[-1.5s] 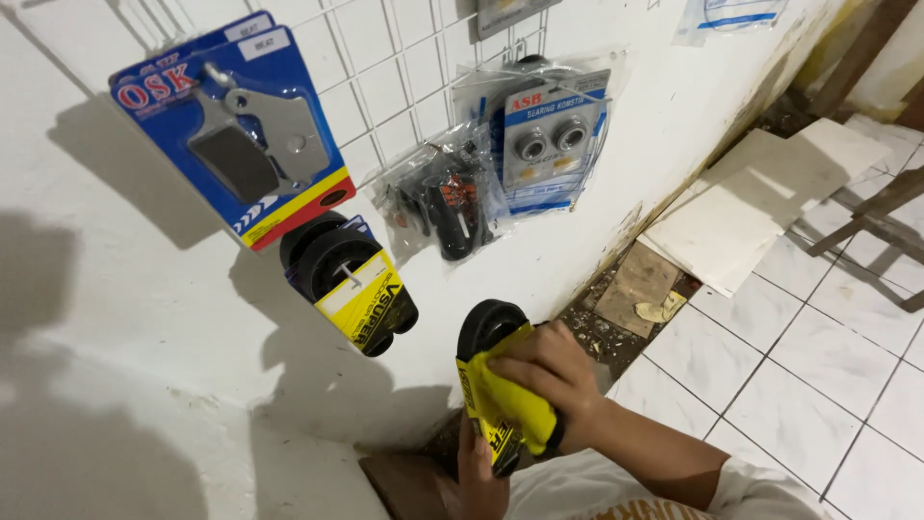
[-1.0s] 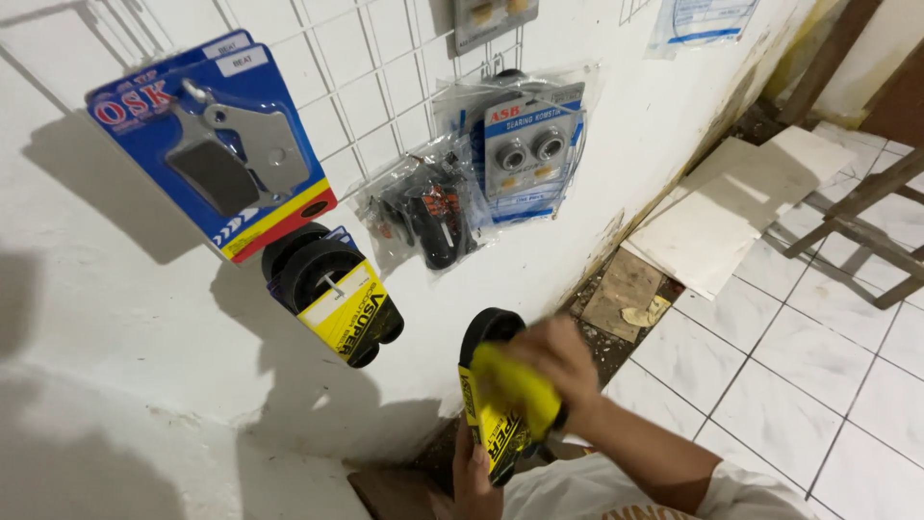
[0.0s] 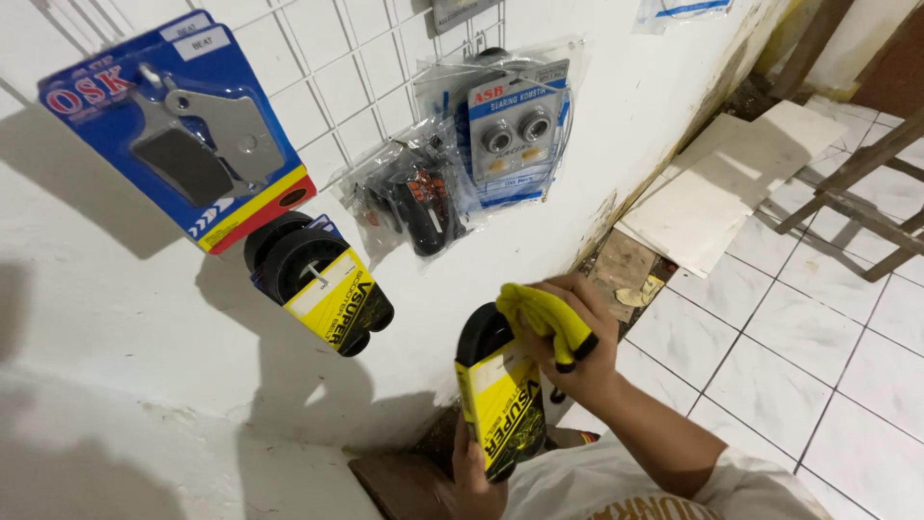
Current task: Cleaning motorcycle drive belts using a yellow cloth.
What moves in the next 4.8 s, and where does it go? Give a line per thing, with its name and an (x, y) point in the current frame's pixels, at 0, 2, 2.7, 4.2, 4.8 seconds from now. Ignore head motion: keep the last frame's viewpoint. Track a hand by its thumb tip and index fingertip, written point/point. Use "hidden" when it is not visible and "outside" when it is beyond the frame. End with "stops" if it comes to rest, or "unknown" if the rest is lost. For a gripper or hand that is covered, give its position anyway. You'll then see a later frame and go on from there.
yellow cloth with black edging: (549, 322) (488, 364) (491, 430) (503, 462) (503, 467)
drive belt in yellow sleeve: (501, 393) (484, 370) (479, 372) (461, 363) (486, 362)
left hand: (469, 439)/(482, 396) outside/(480, 490) (461, 422)/(479, 391) (424, 406)/(451, 371) (446, 405)/(465, 372)
right hand: (520, 321)/(527, 290) (464, 389)/(465, 341) (473, 417)/(473, 385) (497, 443)/(479, 424) (493, 448)/(476, 434)

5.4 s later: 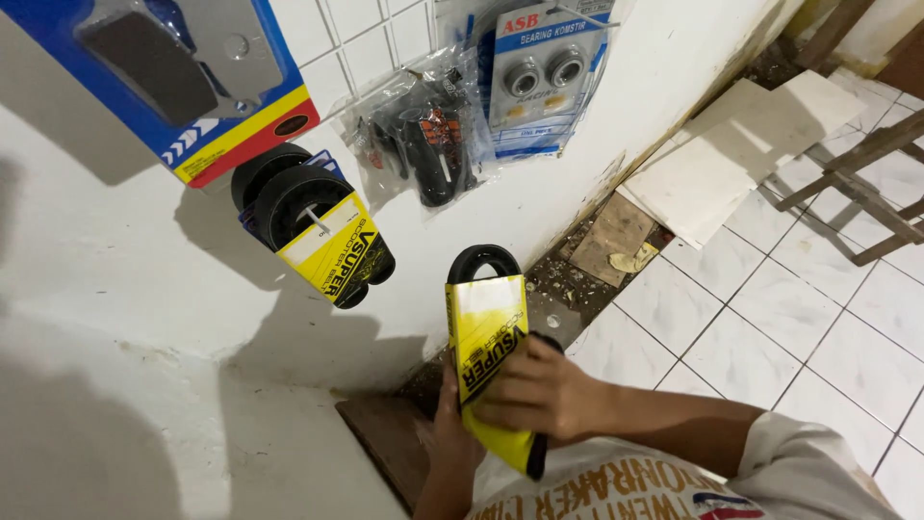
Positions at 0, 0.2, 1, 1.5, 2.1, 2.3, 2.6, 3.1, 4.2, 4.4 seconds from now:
yellow cloth with black edging: (508, 439) (513, 314) (500, 374) (524, 316) (520, 324) (498, 409) (527, 304) (561, 308) (560, 293) (506, 382)
drive belt in yellow sleeve: (488, 332) (507, 355) (488, 334) (507, 352) (506, 352) (491, 329) (507, 353) (500, 349) (511, 353) (491, 332)
left hand: (445, 371)/(474, 345) (464, 377)/(485, 344) (469, 388)/(464, 352) (480, 390)/(479, 358) (479, 379)/(493, 350) (466, 378)/(476, 347) (469, 381)/(486, 352) (457, 382)/(492, 354) (488, 397)/(474, 378) (464, 374)/(480, 351)
right hand: (493, 425)/(477, 408) (497, 337)/(491, 296) (480, 366)/(480, 339) (505, 327)/(511, 287) (496, 332)/(503, 286) (489, 394)/(476, 362) (505, 321)/(514, 271) (536, 299)/(546, 268) (532, 286)/(542, 255) (487, 372)/(475, 335)

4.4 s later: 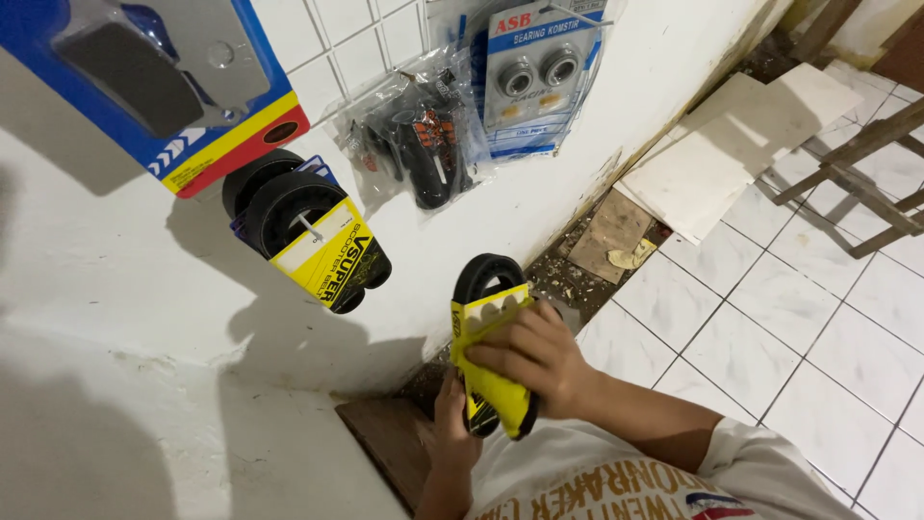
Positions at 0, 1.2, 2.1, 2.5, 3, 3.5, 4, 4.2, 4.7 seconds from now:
yellow cloth with black edging: (501, 390) (515, 345) (497, 394) (554, 304) (551, 313) (544, 308) (505, 436) (541, 318) (511, 382)
drive belt in yellow sleeve: (487, 337) (498, 356) (485, 339) (494, 361) (504, 364) (504, 364) (466, 333) (499, 354) (497, 334)
left hand: (460, 380)/(477, 356) (463, 390)/(479, 364) (455, 388)/(474, 357) (450, 400)/(466, 369) (466, 395)/(480, 364) (462, 396)/(480, 363) (430, 383)/(461, 352) (458, 390)/(476, 353) (453, 379)/(473, 350)
right hand: (482, 379)/(470, 343) (485, 359)/(485, 314) (486, 404)/(474, 347) (523, 293)/(533, 261) (521, 310)/(534, 269) (508, 326)/(523, 284) (492, 421)/(479, 389) (508, 346)/(513, 307) (493, 402)/(483, 372)

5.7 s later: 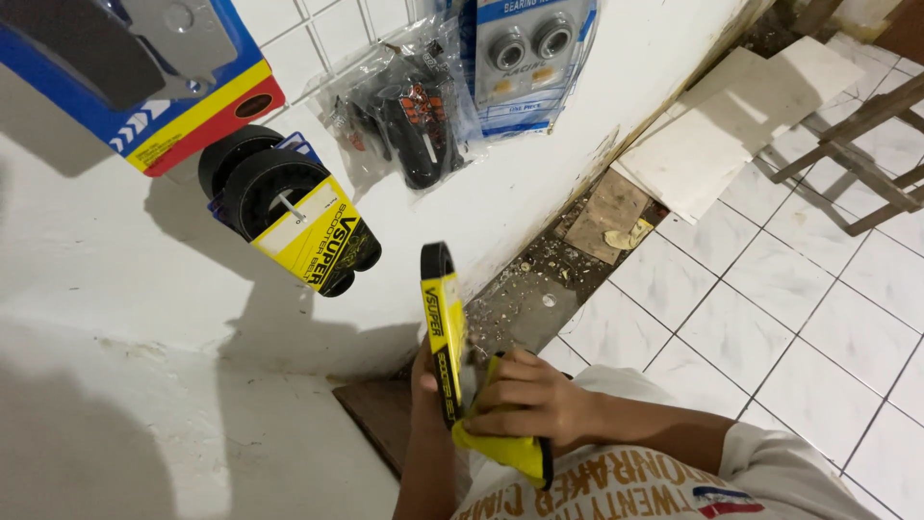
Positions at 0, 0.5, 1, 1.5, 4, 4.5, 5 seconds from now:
yellow cloth with black edging: (507, 443) (532, 407) (566, 326) (529, 300) outside outside (428, 323)
drive belt in yellow sleeve: (446, 332) (480, 353) (507, 407) (495, 381) outside hidden hidden
left hand: (429, 369)/(441, 315) (482, 376)/(444, 318) (490, 410)/(484, 358) (474, 393)/(455, 346) unknown
right hand: (490, 440)/(468, 421) (498, 410)/(496, 379) (544, 339)/(540, 298) (508, 317)/(496, 280) outside outside (385, 307)/(380, 258)

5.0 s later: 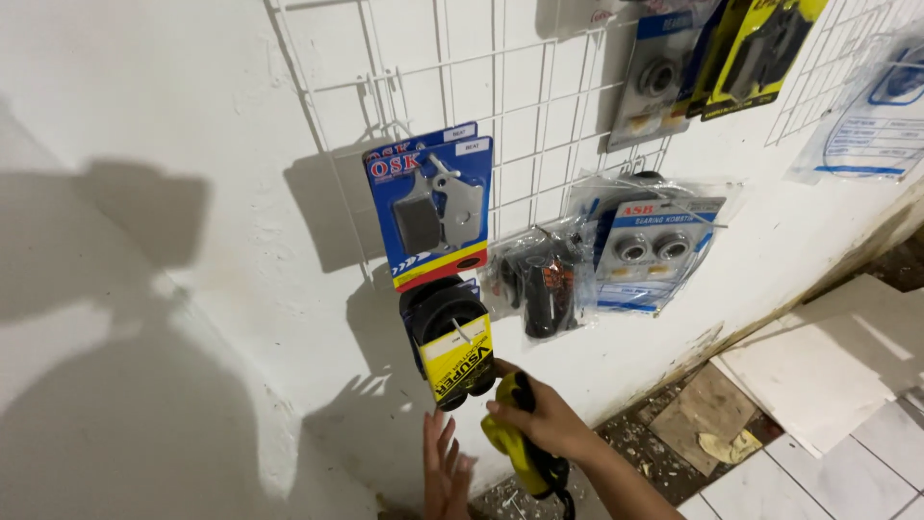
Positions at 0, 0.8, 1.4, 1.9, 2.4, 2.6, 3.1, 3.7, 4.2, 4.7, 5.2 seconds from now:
yellow cloth with black edging: (523, 441) (586, 519) (695, 464) (588, 497) (610, 501) (608, 504) (633, 472) (572, 489) (587, 512) (576, 508) outside
drive belt in yellow sleeve: (455, 354) (511, 468) (579, 485) (534, 469) (534, 444) (537, 447) (515, 453) (500, 442) (511, 444) (504, 437) (559, 461)
left hand: (462, 454)/(427, 415) outside (536, 507)/(583, 489) (501, 506)/(542, 484) (554, 507)/(548, 469) (566, 515)/(555, 473) (517, 488)/(528, 464) (528, 491)/(510, 458) (542, 496)/(525, 459) (507, 467)/(523, 442) (540, 515)/(553, 487)
right hand: (490, 413)/(492, 369) (561, 501)/(556, 471) (676, 482)/(693, 428) outside/(580, 495) (636, 480)/(623, 469) (633, 486)/(616, 472) (684, 441)/(664, 443) outside/(554, 515) outside outside outside/(577, 498)

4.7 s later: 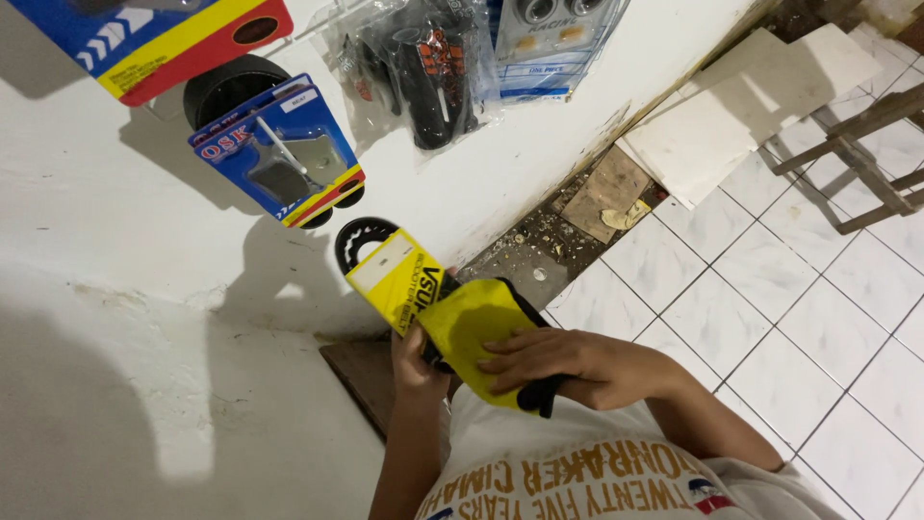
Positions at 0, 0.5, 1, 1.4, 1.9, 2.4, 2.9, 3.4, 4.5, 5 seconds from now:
yellow cloth with black edging: (485, 339) (511, 380) (485, 316) (485, 316) (488, 329) (516, 311) (487, 283) (492, 278) (476, 295) (484, 294)
drive belt in yellow sleeve: (400, 286) (468, 293) (417, 289) (422, 283) (439, 283) (451, 293) (457, 296) (477, 306) (472, 321) (478, 323)
left hand: (416, 309)/(432, 279) (459, 340)/(470, 312) (427, 313)/(448, 294) (413, 307)/(437, 287) (435, 316)/(467, 297) (456, 317)/(469, 298) (443, 322)/(474, 298) (455, 333)/(477, 300) (437, 322)/(469, 300) (442, 324)/(478, 304)
right hand: (553, 394)/(498, 387) (503, 366)/(486, 329) (525, 352)/(497, 273) (544, 303)/(532, 252) (504, 380)/(504, 328) (537, 347)/(499, 293) (483, 321)/(492, 267) (490, 297)/(502, 238) (471, 326)/(449, 286) (476, 327)/(453, 286)

